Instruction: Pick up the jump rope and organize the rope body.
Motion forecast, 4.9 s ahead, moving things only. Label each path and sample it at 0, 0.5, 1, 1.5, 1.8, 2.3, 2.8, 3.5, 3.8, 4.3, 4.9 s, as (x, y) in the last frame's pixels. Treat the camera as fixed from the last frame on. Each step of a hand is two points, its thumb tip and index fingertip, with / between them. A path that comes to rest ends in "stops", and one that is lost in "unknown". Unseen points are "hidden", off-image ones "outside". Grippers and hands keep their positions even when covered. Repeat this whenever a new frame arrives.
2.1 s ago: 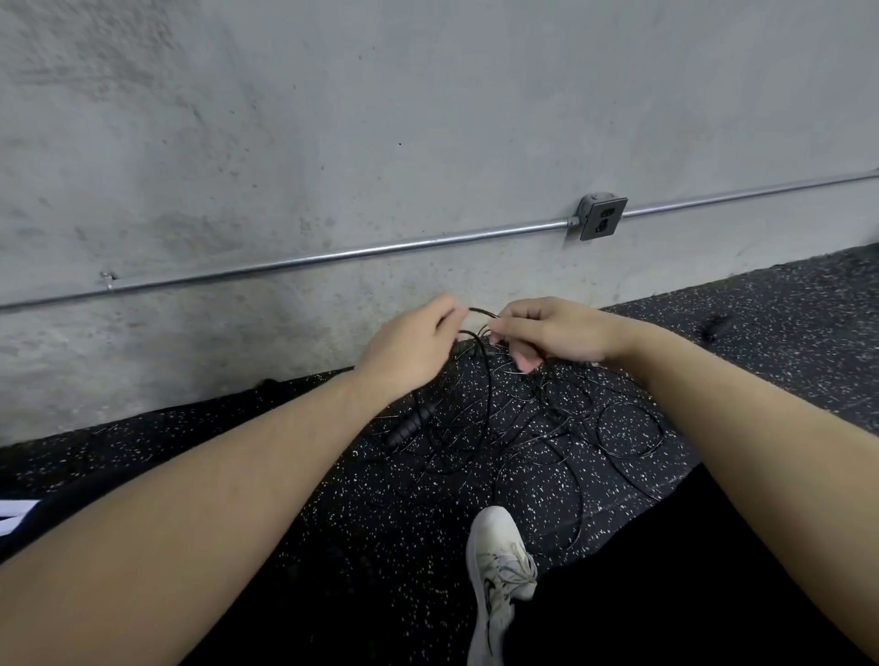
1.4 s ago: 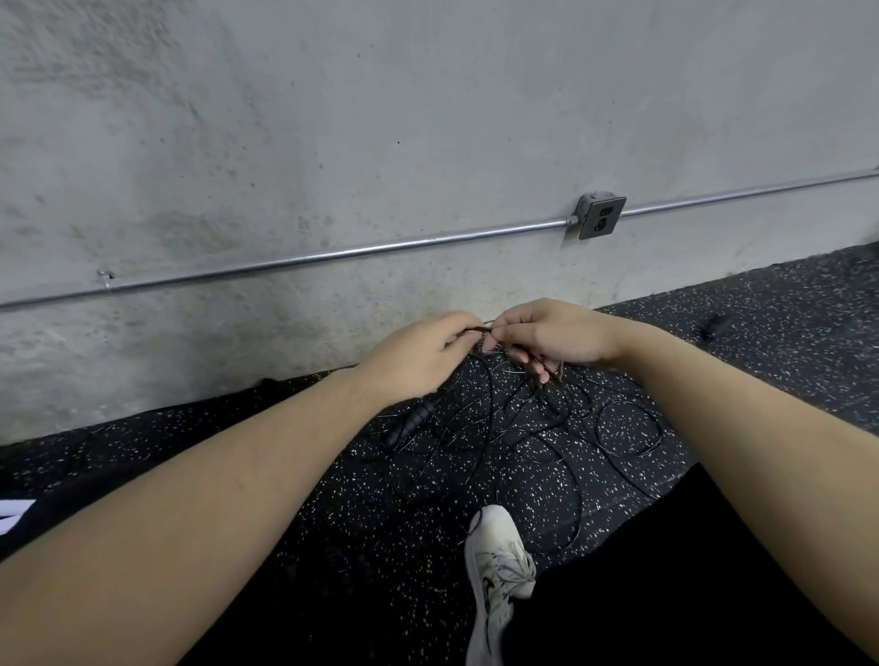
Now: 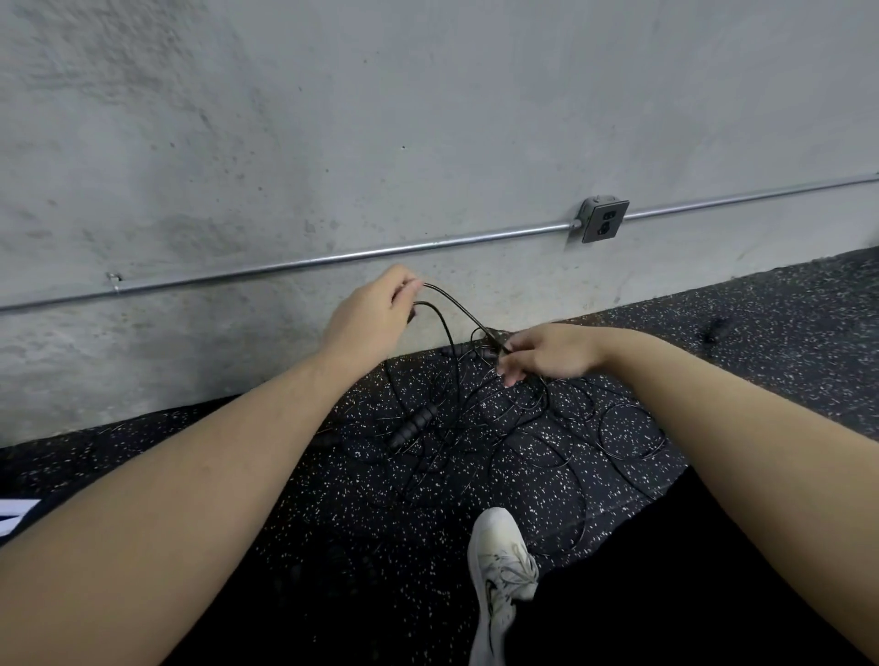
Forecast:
black jump rope with foam handles: (453, 336) (470, 355) (465, 390) (411, 363) (392, 348) (374, 350) (372, 335) (340, 401) (245, 368) (237, 353) (289, 342)
left hand: (418, 283)/(420, 297) (445, 322)/(442, 324) (485, 361)/(490, 382) (448, 285)/(458, 305) (427, 267)/(437, 287) (404, 259)/(425, 283) (330, 266)/(326, 267) (344, 310)/(349, 340) (255, 264)/(263, 291) (202, 275)/(216, 286) (265, 293)/(235, 249)
right hand: (496, 361)/(501, 377) (485, 292)/(476, 307) (503, 272)/(482, 293) (466, 360)/(448, 362) (465, 361)/(462, 366) (437, 308)/(474, 340) (427, 253)/(453, 290) (365, 239)/(353, 293) (301, 285)/(299, 285) (242, 281)/(232, 307) (264, 287)/(262, 274)

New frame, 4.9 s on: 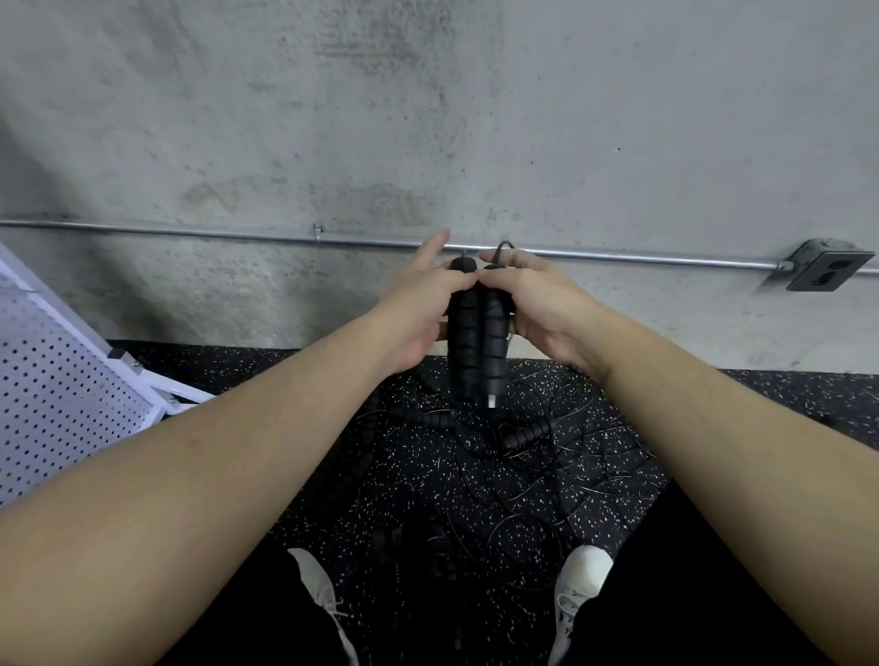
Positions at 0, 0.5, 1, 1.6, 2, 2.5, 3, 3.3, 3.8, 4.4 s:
black jump rope with foam handles: (479, 330) (487, 308) (502, 293) (489, 310) (495, 305) (469, 242) (435, 245) (439, 233) (475, 230) (514, 288)
left hand: (475, 278)/(452, 229) (501, 269)/(463, 238) (510, 279)/(517, 313) (500, 315)/(497, 321) (498, 314)/(506, 312) (473, 270)/(467, 240) (467, 238)/(458, 262) (465, 254)/(467, 261) (488, 260)/(492, 264) (501, 338)/(515, 341)
right hand: (474, 272)/(470, 257) (493, 244)/(492, 232) (528, 230)/(519, 235) (545, 244)/(554, 309) (551, 240)/(574, 295) (557, 246)/(548, 275) (463, 308)/(465, 332) (475, 296)/(486, 327) (526, 296)/(560, 317) (523, 328)/(553, 328)

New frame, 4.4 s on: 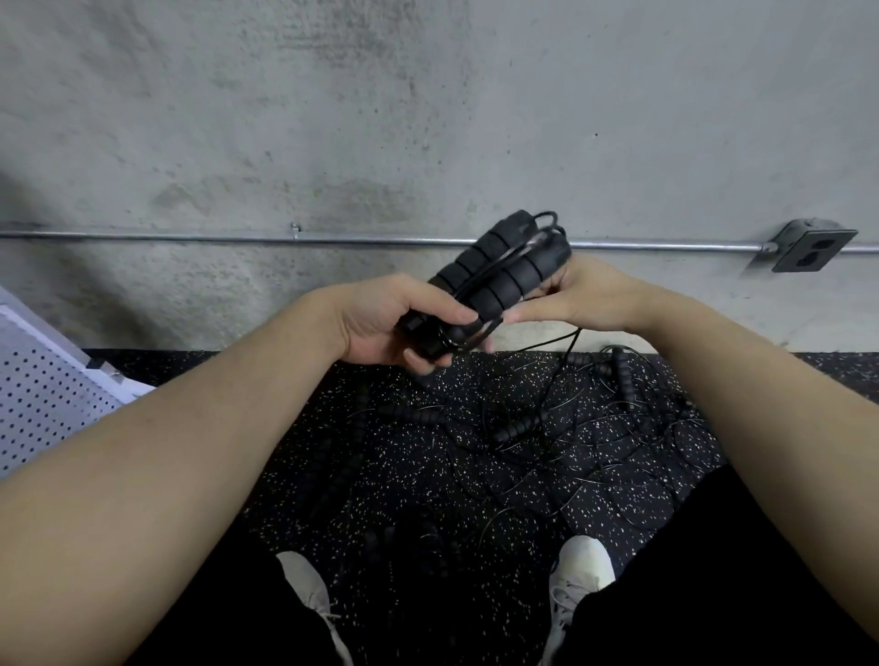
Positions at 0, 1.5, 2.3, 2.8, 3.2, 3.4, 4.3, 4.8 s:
black jump rope with foam handles: (488, 282) (459, 231) (466, 211) (454, 192) (529, 349) (520, 371) (497, 361) (466, 301)
left hand: (472, 333)/(491, 336) (465, 298)/(465, 252) (441, 221)/(460, 248) (420, 218)/(461, 235) (499, 331)/(498, 346) (508, 350)/(496, 331) (496, 340)/(486, 313) (466, 299)/(463, 289)
right hand: (498, 322)/(531, 320) (461, 283)/(464, 308) (456, 258)/(483, 292) (466, 300)/(470, 328) (518, 332)/(513, 337) (495, 329)/(507, 329) (488, 287)/(516, 306) (474, 294)/(489, 301)

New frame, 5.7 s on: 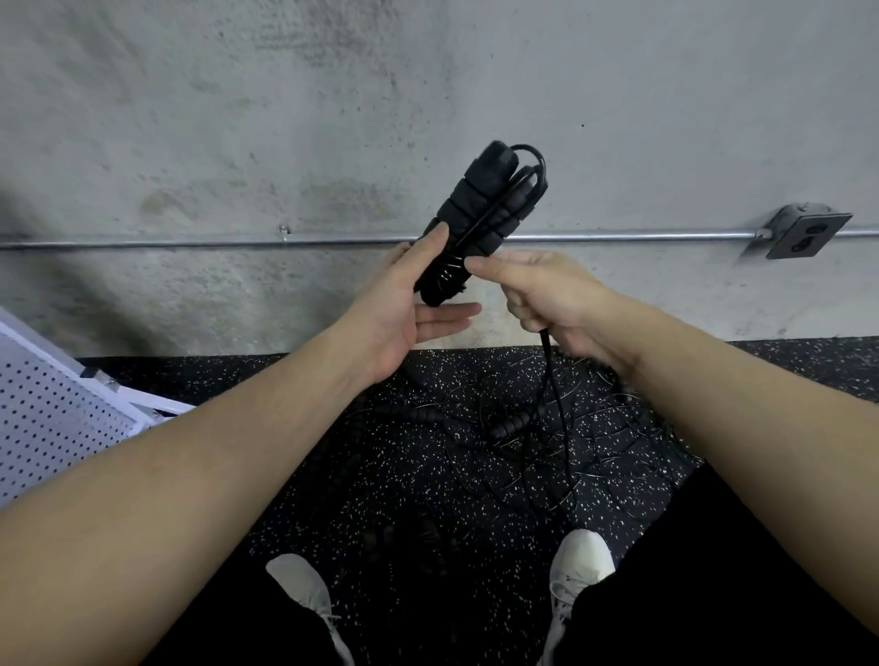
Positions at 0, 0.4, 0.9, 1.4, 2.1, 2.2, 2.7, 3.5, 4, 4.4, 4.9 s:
black jump rope with foam handles: (478, 222) (427, 210) (465, 245) (493, 371) (456, 319) (455, 313) (458, 269) (462, 259) (432, 244) (427, 230) (398, 220)
left hand: (450, 228)/(455, 248) (401, 212)/(424, 235) (437, 245)/(456, 268) (491, 352)/(476, 338) (462, 291)/(472, 284) (460, 282)/(474, 278) (446, 245)/(459, 249) (447, 235)/(465, 277) (423, 224)/(426, 249) (410, 213)/(428, 242) (383, 211)/(415, 231)
right hand: (464, 265)/(476, 280) (476, 249)/(470, 296) (476, 296)/(525, 309) (476, 319)/(510, 333) (478, 280)/(486, 325) (471, 279)/(478, 316) (460, 261)/(454, 287) (459, 259)/(462, 293) (459, 251)/(454, 301) (458, 257)/(446, 288) (445, 262)/(442, 299)

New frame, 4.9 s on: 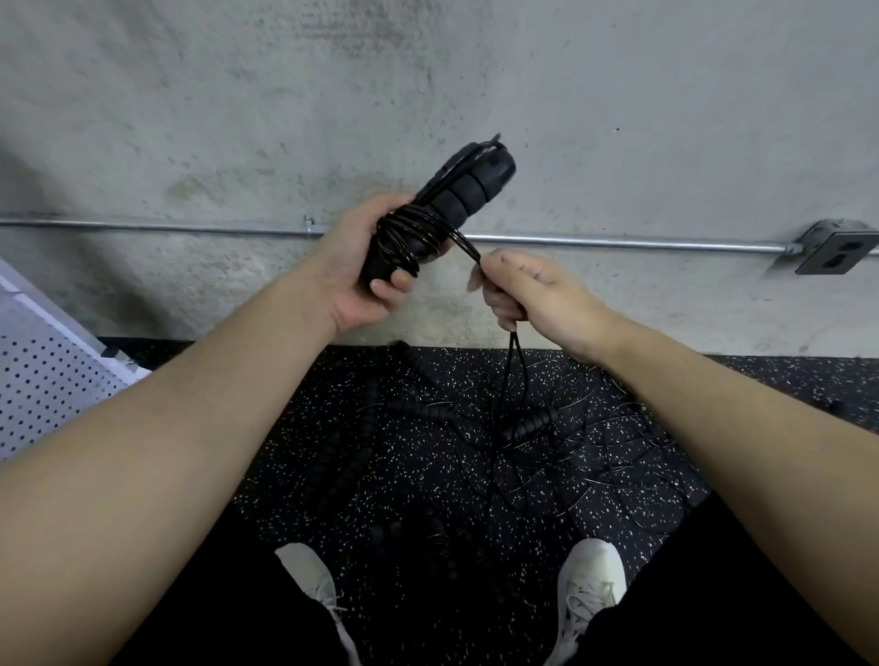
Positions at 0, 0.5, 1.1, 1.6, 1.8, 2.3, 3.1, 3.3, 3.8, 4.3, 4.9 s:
black jump rope with foam handles: (434, 217) (476, 322) (484, 372) (471, 318) (458, 304) (447, 300) (460, 304) (461, 293) (479, 255) (504, 338) (504, 381)
left hand: (419, 207)/(449, 229) (475, 297)/(472, 317) (471, 382)/(477, 345) (479, 318)/(463, 308) (465, 304)/(447, 295) (450, 297)/(435, 283) (461, 298)/(459, 279) (469, 292)/(462, 297) (454, 221)/(493, 279) (505, 313)/(514, 322) (528, 369)/(522, 341)
right hand: (478, 262)/(474, 299) (517, 323)/(527, 331) (491, 334)/(477, 322) (476, 309)/(487, 308) (479, 300)/(470, 338) (485, 303)/(512, 327) (468, 309)/(466, 325) (482, 288)/(478, 320) (521, 292)/(513, 325) (535, 338)/(556, 349) (500, 340)/(506, 317)

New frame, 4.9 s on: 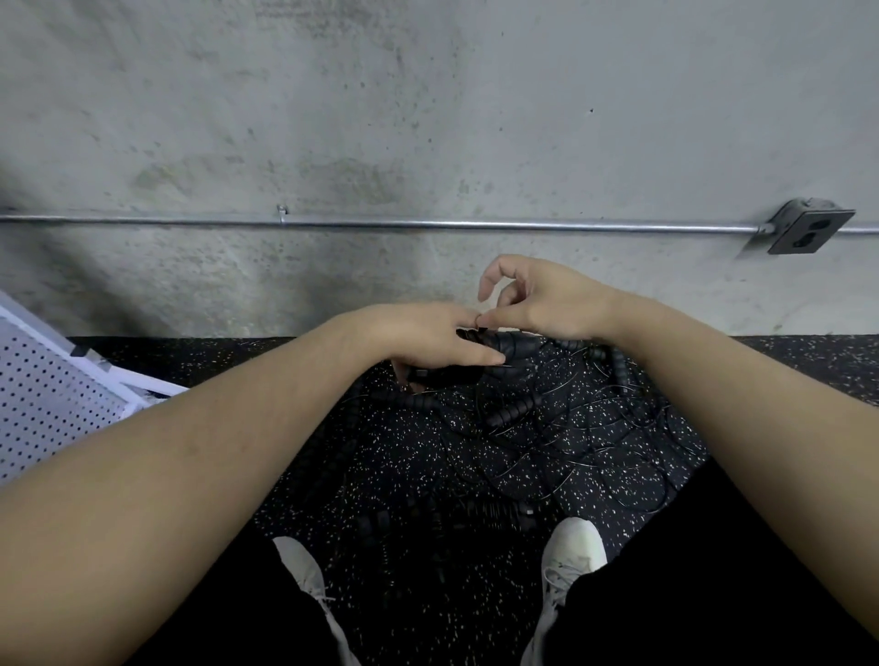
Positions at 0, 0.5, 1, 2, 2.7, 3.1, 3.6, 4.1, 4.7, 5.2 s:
black jump rope with foam handles: (481, 365) (459, 322) (440, 305) (432, 234) (487, 337) (479, 349) (466, 313) (452, 279) (432, 247) (451, 284)
left hand: (504, 352)/(499, 325) (472, 313)/(460, 311) (456, 276)/(469, 261) (406, 189)/(431, 207) (490, 326)/(484, 312) (480, 360)/(474, 334) (478, 321)/(482, 284) (462, 287)/(461, 268) (423, 232)/(467, 252) (459, 272)/(476, 299)
right hand: (476, 324)/(481, 301) (502, 350)/(507, 361) (510, 247)/(489, 271) (497, 282)/(498, 307) (505, 295)/(515, 316) (488, 302)/(479, 309) (481, 286)/(472, 268) (480, 254)/(483, 283) (493, 261)/(506, 291) (510, 295)/(536, 284)

